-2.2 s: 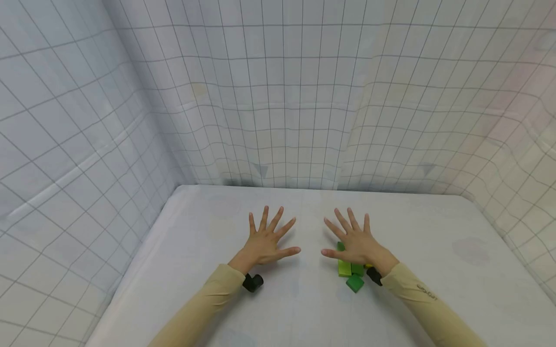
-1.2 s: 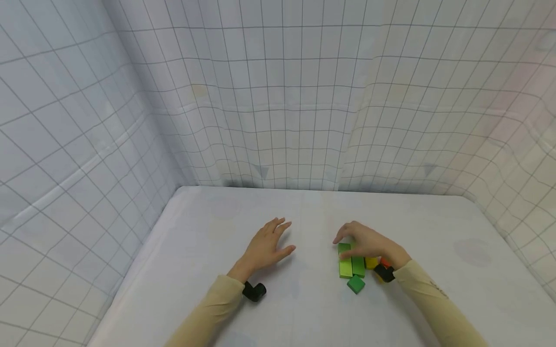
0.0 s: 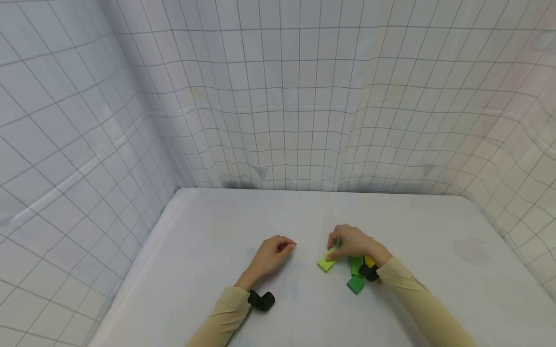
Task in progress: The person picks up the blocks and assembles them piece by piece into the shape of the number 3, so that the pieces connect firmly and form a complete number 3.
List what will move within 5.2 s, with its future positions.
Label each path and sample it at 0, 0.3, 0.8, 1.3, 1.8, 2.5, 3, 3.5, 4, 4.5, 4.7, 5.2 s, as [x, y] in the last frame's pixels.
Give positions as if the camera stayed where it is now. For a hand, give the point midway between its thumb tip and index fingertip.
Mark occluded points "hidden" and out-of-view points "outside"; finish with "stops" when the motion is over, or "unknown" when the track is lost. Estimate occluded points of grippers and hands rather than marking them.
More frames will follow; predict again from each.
lime green rectangular block: [329, 260] [327, 258] [323, 257] [312, 253] [306, 250] [302, 251] stops
green square block: [343, 248] [343, 248] [343, 248] [343, 248] [343, 248] [343, 248] [343, 248] [343, 248] [344, 248] [335, 248] [329, 249] [321, 249]
right hand: [320, 255] [319, 253] [321, 255] [311, 254] [305, 252] [301, 254] [320, 236] [334, 246] [336, 253] [327, 252] [322, 251] [314, 252]

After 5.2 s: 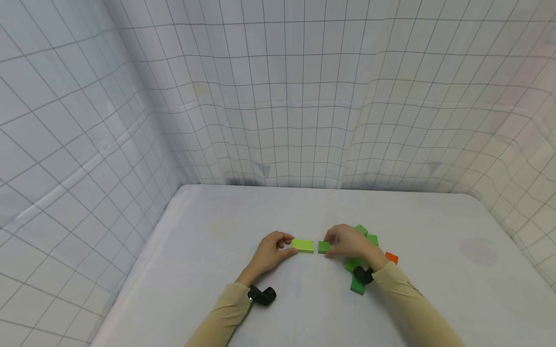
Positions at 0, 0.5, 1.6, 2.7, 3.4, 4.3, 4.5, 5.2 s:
green square block: [361, 229] [361, 229] [361, 229] [361, 229] [357, 230] [336, 229] [333, 229] [327, 232]
right hand: [316, 249] [312, 249] [311, 249] [350, 225] [349, 230] [326, 229] [323, 229] [319, 231]

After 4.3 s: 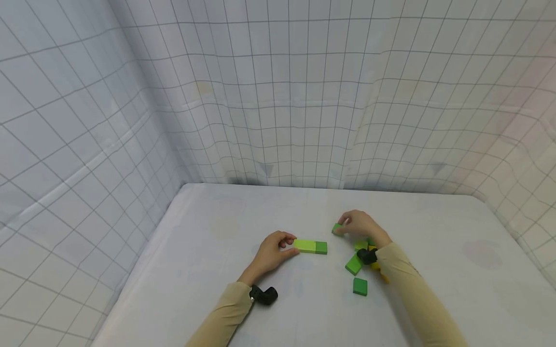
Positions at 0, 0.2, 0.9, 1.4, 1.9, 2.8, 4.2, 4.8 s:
green square block: [338, 229] [335, 230] [329, 233] [328, 235] stops
dark green square block: [360, 286] [360, 286] [360, 286] [360, 286] [360, 286] [360, 286] [361, 287] [345, 284]
right hand: [328, 229] [325, 229] [322, 232] [319, 233] [318, 234] [320, 230] [355, 289] [338, 288]

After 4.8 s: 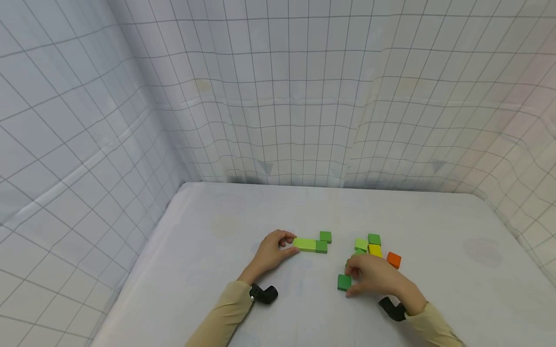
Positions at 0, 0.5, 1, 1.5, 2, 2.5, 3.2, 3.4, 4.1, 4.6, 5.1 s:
dark green square block: [344, 282] [335, 268] [331, 261] [329, 259] stops
lime green square block: [361, 244] [361, 244] hidden hidden hidden hidden hidden hidden [361, 244] [357, 241] [347, 243]
right hand: [338, 286] [329, 273] [325, 266] [323, 263] [321, 262] [320, 261] [335, 247] [342, 244] [350, 245] [345, 243] [336, 244]

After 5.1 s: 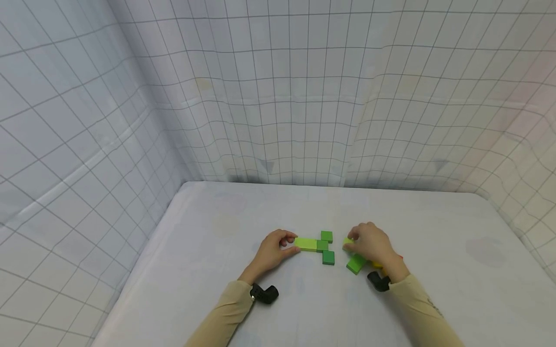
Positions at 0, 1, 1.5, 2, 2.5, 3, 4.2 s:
lime green square block: [348, 243] [346, 260] [343, 270] [337, 274] [333, 273] stops
right hand: [337, 244] [338, 265] [335, 274] [328, 278] [324, 278] stops

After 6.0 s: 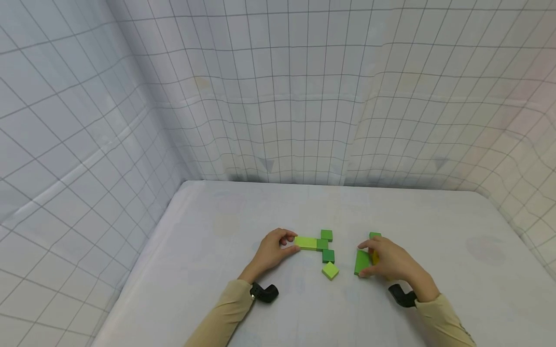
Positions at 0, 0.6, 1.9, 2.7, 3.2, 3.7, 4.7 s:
green rectangular block: [362, 263] [361, 268] [354, 284] [324, 296] [311, 289] [306, 278] [308, 274]
right hand: [350, 262] [351, 266] [352, 282] [323, 299] [311, 292] [306, 282] [308, 277]

